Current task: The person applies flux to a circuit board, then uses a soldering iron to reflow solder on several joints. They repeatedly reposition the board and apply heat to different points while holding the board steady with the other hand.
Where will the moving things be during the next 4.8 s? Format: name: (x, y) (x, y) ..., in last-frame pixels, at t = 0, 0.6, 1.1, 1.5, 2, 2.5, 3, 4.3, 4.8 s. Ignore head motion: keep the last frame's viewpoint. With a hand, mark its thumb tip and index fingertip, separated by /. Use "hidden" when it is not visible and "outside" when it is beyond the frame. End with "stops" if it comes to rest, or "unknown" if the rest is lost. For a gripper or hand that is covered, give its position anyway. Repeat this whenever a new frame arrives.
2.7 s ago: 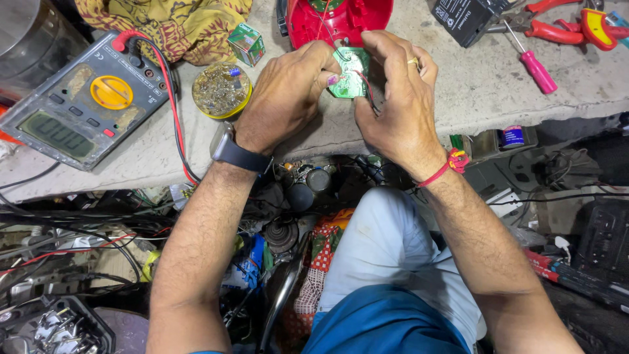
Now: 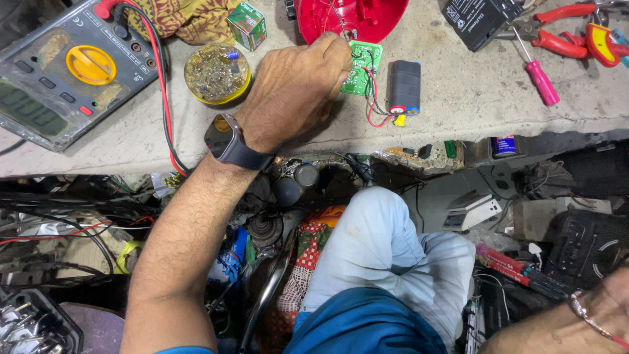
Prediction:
soldering iron with grey-blue handle: hidden (466, 147) (467, 138) (467, 134) (467, 134) (446, 147) (436, 152) hidden outside
left hand: (346, 75)/(337, 62) (343, 72)/(338, 62) (342, 70)/(338, 62) (342, 71)/(340, 62) (342, 71)/(340, 63) (339, 71)/(339, 61) (340, 71)/(336, 63) (337, 71)/(331, 66) (342, 60)/(351, 16)
right hand: (622, 248)/outside (467, 155)/(485, 142) (471, 148)/(488, 134) (470, 147)/(489, 134) (471, 149)/(488, 135) (445, 161)/(465, 139) (429, 164)/(453, 146) unknown

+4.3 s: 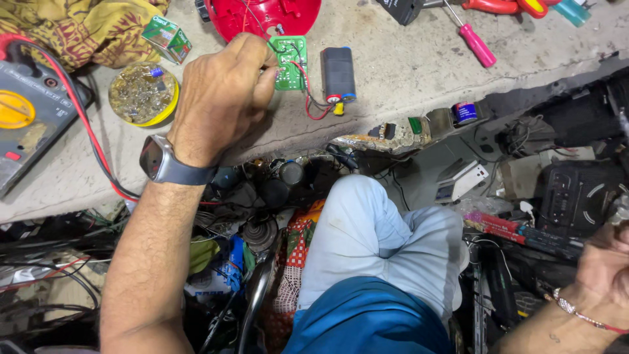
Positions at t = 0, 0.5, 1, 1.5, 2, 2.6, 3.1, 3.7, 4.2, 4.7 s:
green circuit board: (287, 63) (294, 55) (300, 62) (301, 69) (294, 72) (276, 68) (284, 74) (292, 64) (286, 63) (291, 61)
soldering iron with grey-blue handle: hidden (598, 126) (558, 66) outside (510, 182) (383, 202) (386, 68) (431, 70) (411, 175) (376, 166)
dark battery pack with wires: (338, 75) (338, 75) (338, 75) (338, 75) (338, 75) (338, 75) (336, 73) (336, 45) stops
left hand: (274, 69)/(266, 64) (279, 56)/(276, 9) (286, 57)/(290, 34) (285, 65)/(291, 39) (288, 68)/(286, 50) (279, 65)/(273, 45) (277, 55)/(283, 46) (284, 52)/(274, 49) (285, 71)/(286, 52) (287, 68)/(274, 57)

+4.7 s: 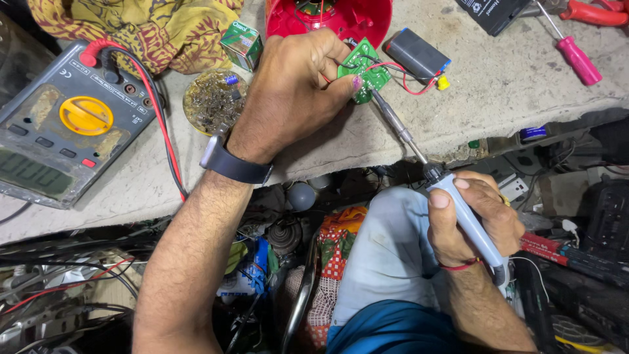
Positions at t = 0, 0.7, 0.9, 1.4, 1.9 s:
soldering iron with grey-blue handle: (443, 185) (436, 186) (435, 184) (426, 191) (417, 193)
right hand: (439, 191)/(464, 189) (430, 192)/(457, 193) (428, 193)/(456, 191) (423, 195)/(445, 195) (413, 199)/(433, 199)

